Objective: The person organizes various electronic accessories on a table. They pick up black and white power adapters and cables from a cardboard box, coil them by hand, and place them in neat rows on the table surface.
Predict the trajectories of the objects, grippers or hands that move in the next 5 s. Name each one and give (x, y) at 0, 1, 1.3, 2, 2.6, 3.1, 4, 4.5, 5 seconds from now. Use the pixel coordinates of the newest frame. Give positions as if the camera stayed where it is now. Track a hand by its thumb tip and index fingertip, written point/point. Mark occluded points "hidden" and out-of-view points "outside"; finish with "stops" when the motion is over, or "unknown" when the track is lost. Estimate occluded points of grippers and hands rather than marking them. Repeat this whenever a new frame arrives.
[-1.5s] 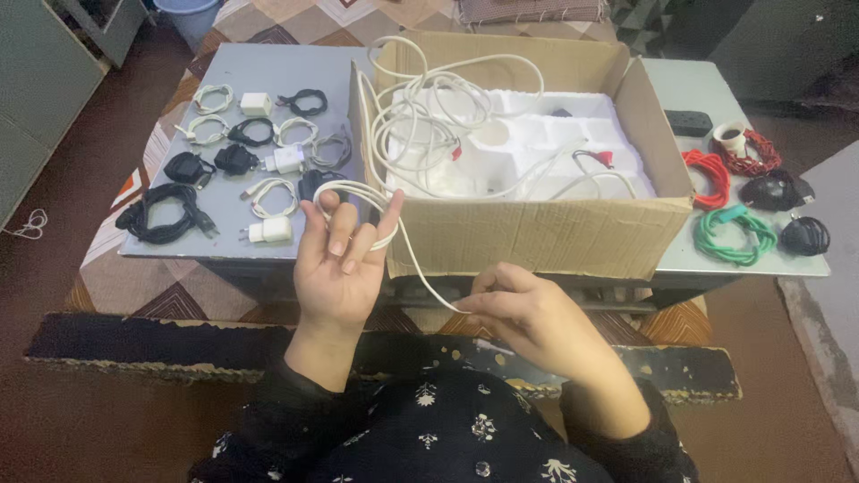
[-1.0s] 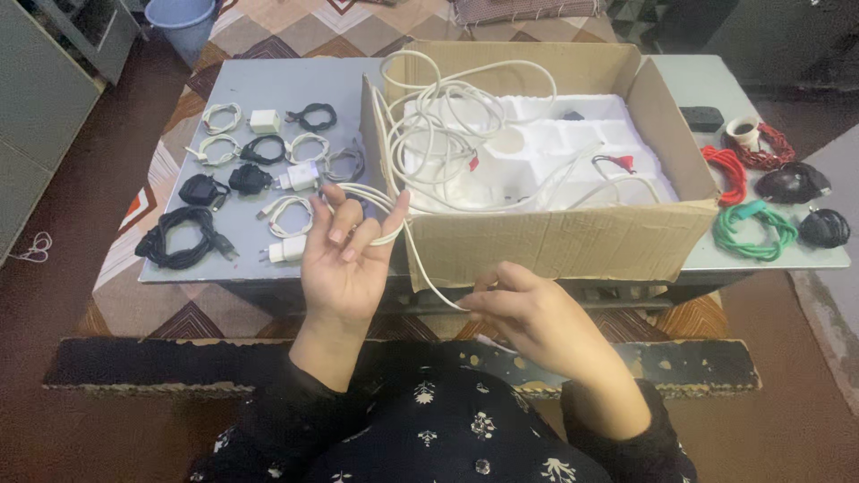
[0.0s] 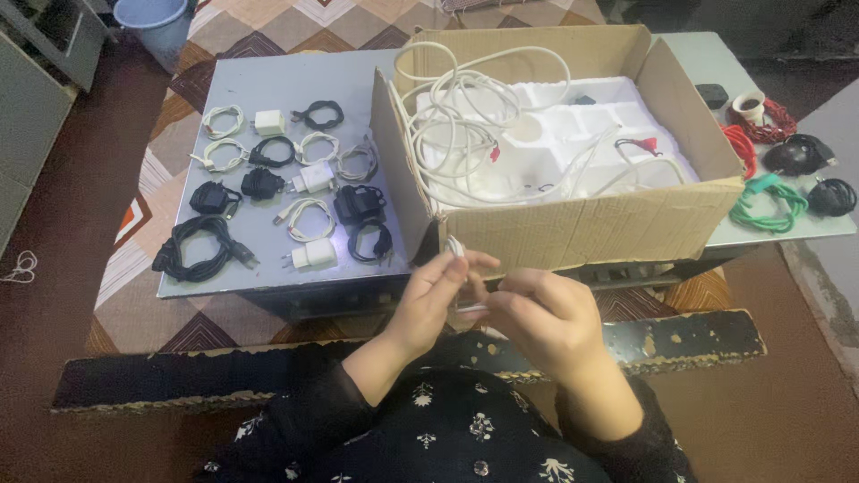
white USB cable: (462, 275) (503, 321) (530, 326) (585, 350) (585, 338) (562, 317) (451, 287) (406, 284) (349, 267)
left hand: (460, 260)/(493, 267) (491, 306)/(527, 311) (512, 314)/(516, 357) (540, 318)/(539, 364) (553, 331)/(550, 365) (534, 315)/(531, 348) (419, 276)/(414, 312) (355, 248)/(353, 297) (301, 243)/(308, 288)
right hand: (482, 318)/(494, 299) (533, 296)/(539, 277) (567, 301)/(555, 284) (607, 321)/(586, 309) (607, 336)/(593, 271) (579, 327)/(584, 271) (500, 279)/(488, 261) (452, 266)/(450, 259) (372, 273)/(380, 250)

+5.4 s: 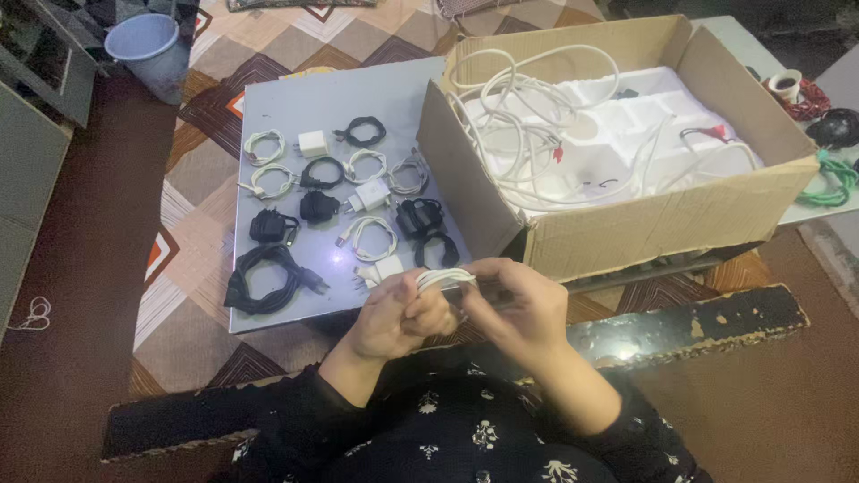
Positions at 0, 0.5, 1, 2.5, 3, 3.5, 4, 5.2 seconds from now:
white USB cable: (444, 287) (425, 286) (467, 273) (660, 179) (608, 186) (564, 198) (546, 208) (569, 178)
left hand: (399, 275)/(411, 314) (373, 266)/(386, 306) (424, 261)/(435, 298) (669, 174)/(658, 188) (572, 170)/(588, 212) (515, 185)/(539, 232) (533, 226)/(542, 267) (531, 178)/(549, 211)
right hand: (466, 283)/(469, 267) (453, 288)/(483, 238) (496, 271)/(525, 221) (681, 195)/(675, 139) (657, 203)/(640, 198) (603, 214)/(600, 198) (577, 218)/(565, 197) (595, 172)/(608, 135)

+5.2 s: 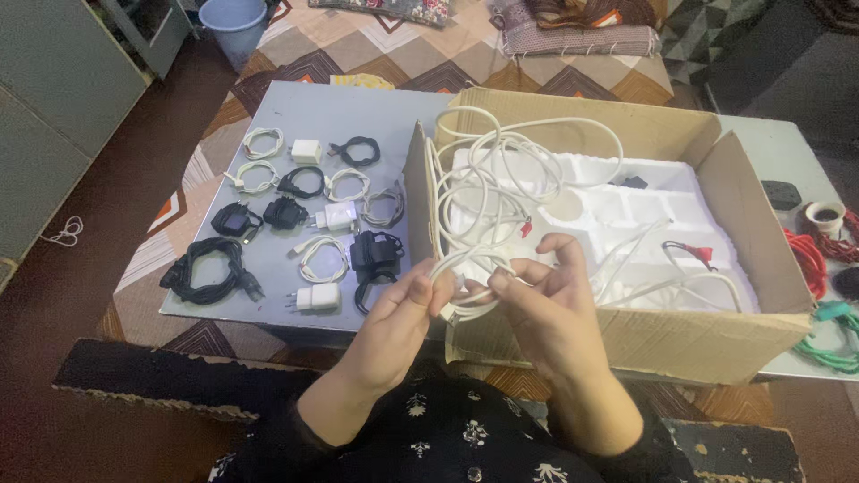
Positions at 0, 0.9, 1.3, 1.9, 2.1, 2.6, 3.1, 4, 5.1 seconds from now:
white USB cable: (470, 279) (454, 280) (454, 283) (455, 283) (457, 283) (469, 285) (464, 276) (478, 269) (513, 251)
left hand: (416, 272)/(431, 309) (406, 276)/(439, 298) (410, 277)/(445, 294) (403, 278)/(415, 317) (400, 280)/(416, 320) (412, 298)/(428, 333) (408, 278)/(424, 316) (423, 261)/(438, 298) (460, 241)/(480, 269)
right hand: (507, 279)/(536, 244) (485, 311)/(523, 241) (492, 313)/(506, 264) (481, 320)/(495, 283) (484, 315)/(493, 286) (488, 314)/(504, 266) (489, 304)/(516, 260) (500, 302)/(520, 267) (521, 293)/(505, 288)

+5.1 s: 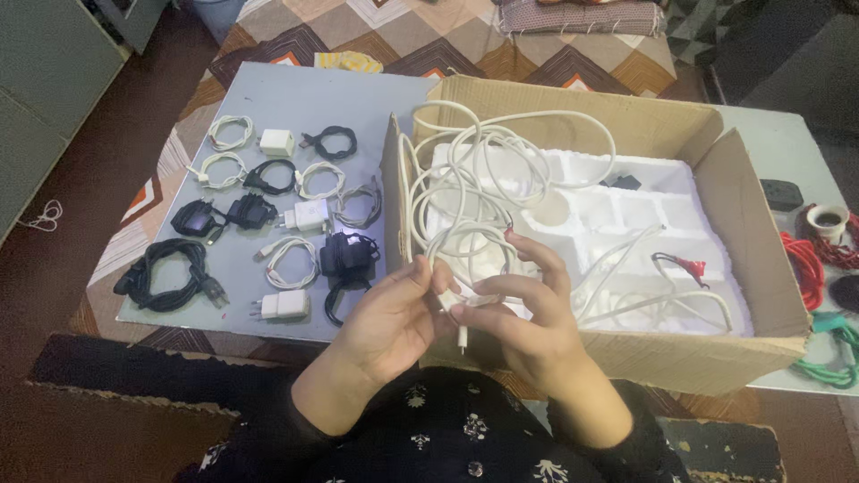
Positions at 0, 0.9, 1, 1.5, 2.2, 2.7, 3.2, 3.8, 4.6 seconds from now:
white USB cable: (471, 268) (457, 301) (456, 305) (452, 315) (407, 288) (397, 284) (361, 288) (285, 262) (240, 126)
left hand: (415, 256)/(436, 287) (408, 281)/(422, 309) (410, 286)/(424, 317) (398, 302)/(418, 331) (365, 306)/(391, 310) (358, 303)/(384, 304) (313, 290)/(345, 300) (234, 264)/(269, 263) (214, 121)/(230, 124)
right hand: (480, 313)/(459, 311) (445, 368)/(433, 359) (423, 364)/(425, 371) (436, 367)/(437, 385) (403, 359)/(398, 369) (389, 346)/(370, 337) (403, 308)/(437, 249) (311, 281)/(355, 226) (262, 270)/(302, 219)

